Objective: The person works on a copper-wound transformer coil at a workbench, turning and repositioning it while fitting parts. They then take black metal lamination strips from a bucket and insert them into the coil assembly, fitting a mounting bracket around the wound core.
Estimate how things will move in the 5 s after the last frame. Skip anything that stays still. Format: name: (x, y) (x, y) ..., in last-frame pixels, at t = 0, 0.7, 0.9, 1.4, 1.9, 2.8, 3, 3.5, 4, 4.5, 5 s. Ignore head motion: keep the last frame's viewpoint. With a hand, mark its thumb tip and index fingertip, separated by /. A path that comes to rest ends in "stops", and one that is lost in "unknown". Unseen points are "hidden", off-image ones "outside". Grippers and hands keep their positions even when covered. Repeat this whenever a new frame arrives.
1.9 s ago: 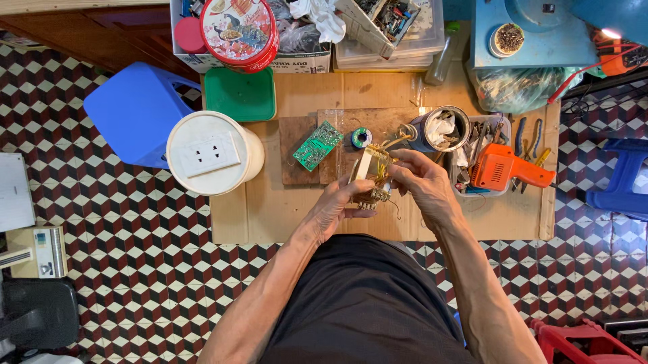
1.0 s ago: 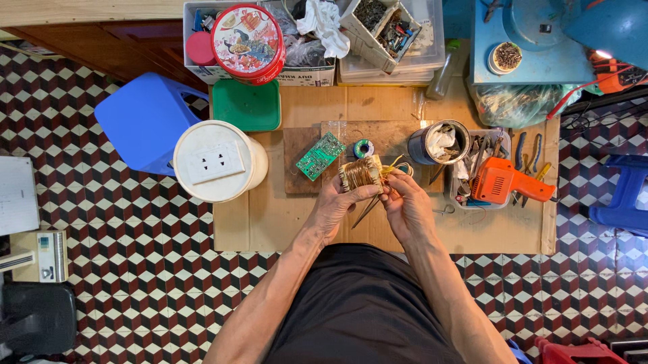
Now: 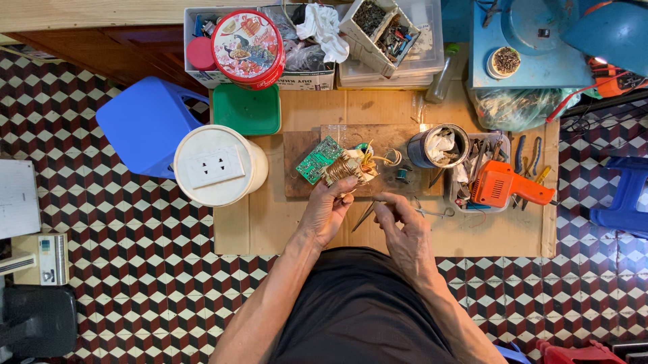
copper-wound transformer coil: (348, 169) (367, 170) (357, 166) (353, 174) (356, 181) (340, 188) (336, 189) (352, 189) (363, 190) (371, 185) (376, 175)
left hand: (352, 182)/(346, 169) (359, 185)/(363, 172) (356, 180)/(354, 163) (362, 187)/(361, 172) (361, 198)/(359, 180) (345, 199)/(345, 188) (342, 200)/(342, 185) (335, 188)/(349, 182) (335, 183)/(351, 177) (343, 179)/(355, 169) (336, 166)/(356, 165)
right hand: (380, 209)/(379, 199) (342, 233)/(351, 193) (376, 204)/(400, 163) (360, 219)/(359, 196) (358, 191)/(365, 198) (340, 214)/(343, 206) (339, 201)/(348, 208) (351, 208)/(360, 219) (352, 229)/(366, 205) (363, 208)/(374, 184) (402, 200)/(405, 184)

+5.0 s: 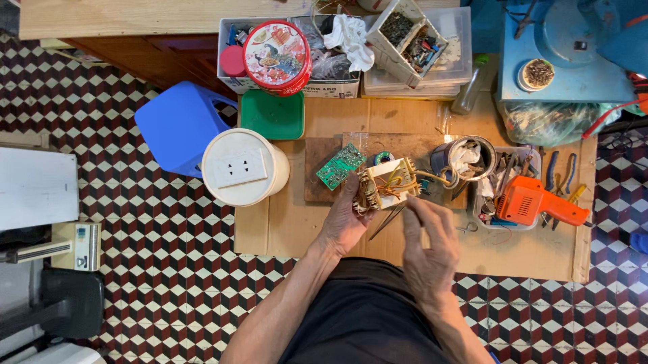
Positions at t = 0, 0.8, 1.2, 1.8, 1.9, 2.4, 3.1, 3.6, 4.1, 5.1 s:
copper-wound transformer coil: (387, 185) (380, 199) (362, 180) (371, 167) (371, 165) (376, 176) (373, 194) (349, 192) (371, 232) (487, 210)
left hand: (348, 174)/(369, 175) (369, 207)/(376, 196) (363, 189)/(361, 167) (370, 172)/(374, 159) (372, 170)/(375, 155) (357, 178)/(365, 169) (340, 186)/(353, 186) (313, 191)/(327, 185) (326, 226)/(343, 218) (445, 106)/(444, 72)
right hand: (407, 209)/(411, 195) (394, 215)/(401, 212) (382, 202)/(381, 200) (374, 187)/(383, 168) (368, 197)/(373, 171) (413, 193)/(411, 175) (429, 197)/(426, 188) (374, 220)/(366, 204) (394, 220)/(384, 212) (538, 188)/(520, 184)

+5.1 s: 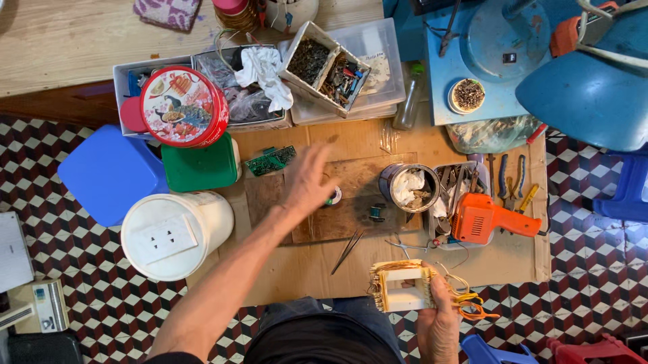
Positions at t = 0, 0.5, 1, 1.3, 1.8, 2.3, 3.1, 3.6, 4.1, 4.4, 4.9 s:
copper-wound transformer coil: (403, 286) (426, 306) (373, 342) outside outside (343, 310) (337, 263) (337, 263) (345, 274) (361, 303) (353, 313)
tin can with rags: (410, 187) (384, 201) (327, 231) (327, 231) (327, 231) hidden hidden hidden hidden hidden hidden
brown wooden board: (266, 200) (266, 200) (266, 200) (265, 224) (260, 261) (348, 236) (351, 247) stops
left hand: (339, 182)/(329, 146) (383, 233)/(386, 180) (226, 262)/(183, 250) (216, 274)/(192, 276) (170, 353)/(181, 329) (274, 302)/(283, 276) (230, 357)/(241, 311) outside (365, 340)/(313, 308) (363, 342)/(339, 317) (351, 361)/(329, 339)
right hand: (440, 280)/(426, 266) (456, 299)/(440, 283) (387, 350)/(376, 323) outside/(332, 363) outside (349, 326)/(347, 301) outside/(402, 334) outside (384, 315)/(379, 289) outside/(393, 358) outside/(344, 337)

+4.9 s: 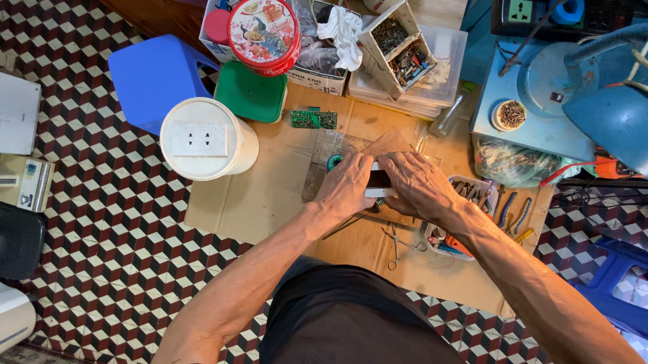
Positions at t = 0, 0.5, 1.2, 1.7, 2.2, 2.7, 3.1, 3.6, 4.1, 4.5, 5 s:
copper-wound transformer coil: (378, 180) (381, 178) (389, 186) (383, 171) (401, 190) (393, 161) (378, 168) (394, 163) (405, 148) (391, 152) (391, 152)
white plastic bucket: (235, 145) (235, 145) (235, 145) (235, 145) (235, 145) (235, 145) (235, 145) (235, 145) (235, 145) (235, 145) (208, 117)
white lid with power socket: (198, 140) (198, 140) (198, 140) (198, 140) (198, 140) (198, 140) (198, 140) (198, 140) (198, 140) (198, 140) (185, 109)
left hand: (373, 195)/(369, 166) (374, 195)/(372, 164) (377, 167)/(360, 139) (379, 187)/(373, 152) (398, 221)/(393, 177) (373, 198)/(347, 158) (335, 201)/(311, 163) (396, 192)/(389, 157) (396, 172)/(387, 138) (389, 156)/(359, 108) (80, 95)/(85, 90)
right hand: (388, 201)/(385, 159) (391, 192)/(384, 151) (401, 210)/(394, 172) (426, 210)/(455, 166) (414, 207)/(411, 183) (399, 192)/(418, 146) (392, 195)/(376, 146) (408, 190)/(407, 144) (410, 168)/(397, 130) (388, 161)/(369, 107) (130, 136)/(160, 116)

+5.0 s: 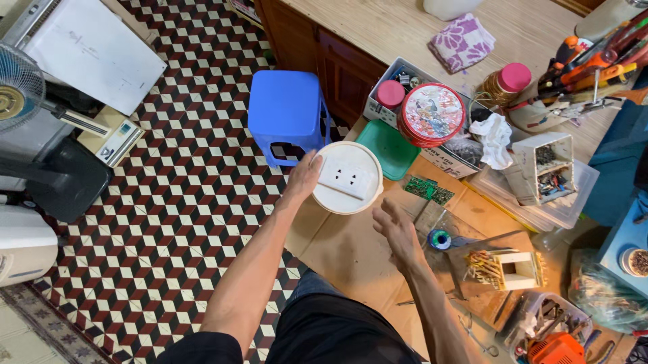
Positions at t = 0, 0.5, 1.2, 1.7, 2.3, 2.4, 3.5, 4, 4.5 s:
white plastic bucket: (352, 186) (334, 178) (327, 171) (320, 170) stops
white lid with power socket: (346, 177) (334, 174) (321, 164) (342, 253) (366, 207) (358, 196) stops
clear plastic bag: hidden hidden hidden (298, 155) (314, 188) (312, 189) (305, 196) stops
left hand: (319, 157)/(313, 150) (307, 141)/(297, 128) (304, 127)/(308, 128) (263, 153)/(279, 166) (307, 179)/(313, 159) (295, 180)/(303, 171) (316, 160)/(320, 161) (318, 162)/(325, 161) (304, 165)/(315, 162)
right hand: (376, 212)/(385, 199) (350, 169)/(352, 175) (326, 136)/(335, 139) (353, 233)/(358, 229) (349, 206)/(360, 194) (333, 194)/(336, 181) (332, 178)/(333, 173) (338, 178)/(340, 169) (340, 174)/(344, 164)

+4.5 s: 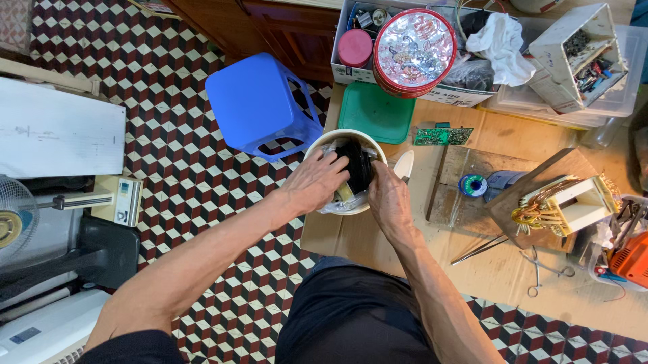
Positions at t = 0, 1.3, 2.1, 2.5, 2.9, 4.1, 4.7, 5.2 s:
brass mounting brackets: (344, 189) (344, 189) (344, 189) (306, 148) (307, 151) (320, 235) (338, 233) (340, 224)
clear plastic bag: (334, 203) (334, 203) (324, 180) (313, 171) (303, 177) (324, 183) stops
left hand: (331, 186)/(341, 177) (290, 134)/(276, 112) (313, 139)/(300, 121) (295, 175)/(281, 138) (275, 176)/(271, 175) (327, 234)/(345, 224) (343, 240)/(320, 201) (346, 224)/(325, 195)
right hand: (375, 177)/(374, 163) (334, 145)/(344, 143) (337, 149)/(346, 151) (315, 167)/(332, 162) (317, 171)/(328, 155) (343, 271)/(334, 246) (376, 235)/(376, 218) (380, 203)/(379, 197)

